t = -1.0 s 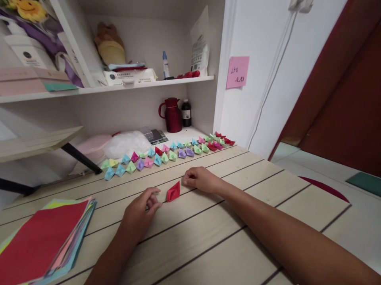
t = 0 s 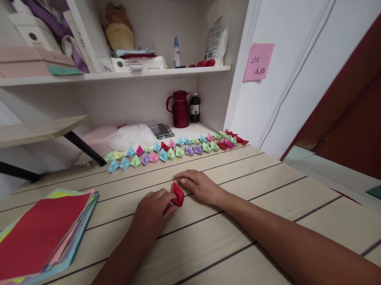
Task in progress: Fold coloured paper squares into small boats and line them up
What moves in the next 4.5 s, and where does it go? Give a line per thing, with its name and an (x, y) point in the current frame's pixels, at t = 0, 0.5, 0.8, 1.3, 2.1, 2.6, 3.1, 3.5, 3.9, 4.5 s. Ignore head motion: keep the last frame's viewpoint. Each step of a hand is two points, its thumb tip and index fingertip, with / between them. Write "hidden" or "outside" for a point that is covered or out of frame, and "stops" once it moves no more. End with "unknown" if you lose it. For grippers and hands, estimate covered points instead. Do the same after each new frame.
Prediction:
left hand: (174, 206)/(176, 203) (172, 204)/(177, 203) (171, 200)/(177, 200) (170, 200)/(178, 203) (178, 204)/(177, 201) (171, 202)/(169, 202) (164, 200)/(172, 187) (170, 202)/(171, 201) (176, 204)/(177, 200) (180, 207)/(181, 204)
right hand: (182, 181)/(174, 179) (177, 183)/(172, 186) (176, 182)/(177, 190) (175, 183)/(175, 187) (179, 187)/(178, 189) (192, 161)/(187, 167) (202, 178)/(200, 178) (207, 174)/(204, 177) (205, 177)/(202, 180) (203, 179)/(199, 182)

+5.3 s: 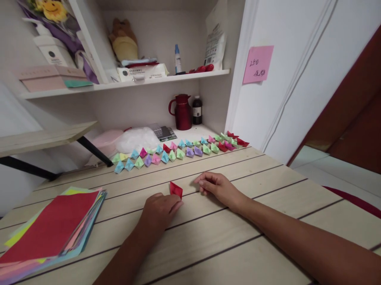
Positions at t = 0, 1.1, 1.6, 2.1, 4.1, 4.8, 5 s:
small red paper boat: (176, 190) (78, 169) (100, 172) (102, 172) hidden hidden (108, 173)
left hand: (182, 202)/(179, 207) (86, 175)/(86, 178) (103, 175)/(103, 178) (101, 178)/(103, 180) unknown
right hand: (197, 181)/(195, 184) (198, 183)/(194, 189) (199, 184)/(197, 191) (200, 183)/(197, 191) (204, 190)/(200, 192) (203, 190)/(201, 190) unknown

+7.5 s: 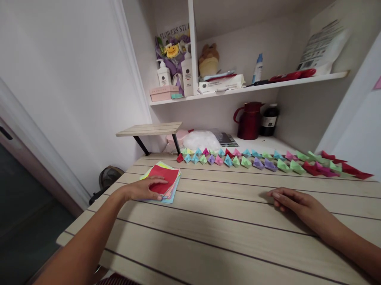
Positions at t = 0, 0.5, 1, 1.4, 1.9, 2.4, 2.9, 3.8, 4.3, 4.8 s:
red paper square: (162, 178) (162, 177) (162, 173) (161, 175) (163, 172) (161, 155) (257, 191) (265, 200) (280, 200) (262, 212)
left hand: (162, 199)/(168, 185) (160, 195)/(167, 185) (163, 179)/(165, 176) (166, 181)/(167, 177) (173, 181)/(171, 166) (171, 155)/(168, 155) (260, 177)/(257, 173) (266, 184)/(263, 182) (258, 182)/(244, 174) (266, 191)/(265, 193)
right hand: (273, 195)/(266, 197) (272, 194)/(266, 198) (272, 194)/(265, 197) (273, 194)/(265, 197) (275, 193)/(266, 198) (276, 190)/(266, 186) (299, 182)/(276, 171) (272, 195)/(267, 189) (289, 188)/(278, 188) (289, 188)/(275, 180)

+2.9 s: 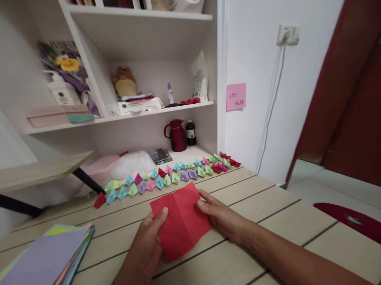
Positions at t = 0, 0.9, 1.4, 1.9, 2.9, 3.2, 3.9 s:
red paper square: (180, 221) (186, 228) (197, 222) (185, 246) (194, 237) (195, 234) (193, 239)
left hand: (173, 210)/(175, 201) (178, 217)/(180, 211) (174, 215)/(169, 203) (181, 224)/(183, 223) (183, 241)/(192, 247) (187, 248)/(197, 245) (185, 243)/(201, 232)
right hand: (199, 204)/(189, 193) (186, 227)/(184, 218) (195, 212)/(193, 211) (197, 211)/(190, 203) (211, 228)/(206, 231) (207, 229)/(203, 226) (198, 228)/(198, 217)

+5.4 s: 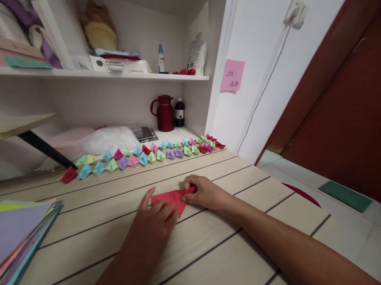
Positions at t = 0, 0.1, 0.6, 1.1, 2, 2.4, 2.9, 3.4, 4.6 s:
red paper square: (173, 200) (172, 194) (165, 181) (167, 188) (180, 200) (198, 203) (187, 200) (174, 198) (172, 202)
left hand: (169, 214)/(177, 217) (160, 208)/(170, 205) (162, 203)/(170, 195) (166, 201)/(166, 193) (170, 198)/(170, 205) (171, 214)/(188, 206) (175, 224)/(179, 208) (172, 232)/(173, 211) (161, 221)/(175, 208)
right hand: (183, 200)/(188, 193) (181, 192)/(189, 188) (175, 189)/(186, 189) (177, 185)/(186, 190) (176, 193)/(175, 190) (187, 197)/(185, 195) (188, 181)/(180, 187) (192, 199)/(174, 194) (175, 198)/(180, 191)

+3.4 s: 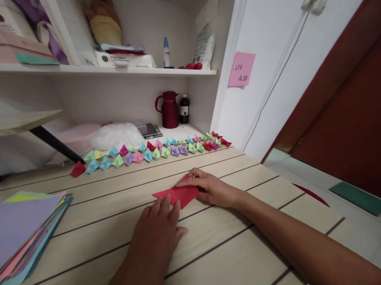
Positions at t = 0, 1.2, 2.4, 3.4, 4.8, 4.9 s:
red paper square: (179, 195) (176, 198) (177, 196) (176, 175) (174, 189) (174, 189)
left hand: (176, 227)/(178, 207) (166, 217)/(180, 204) (163, 226)/(182, 208) (152, 191)/(152, 183) (160, 188)/(162, 192) (161, 188)/(161, 196)
right hand: (197, 196)/(180, 190) (179, 194)/(185, 188) (198, 170)/(192, 171) (179, 182)/(192, 176) (171, 182)/(182, 185) (170, 183)/(182, 186)

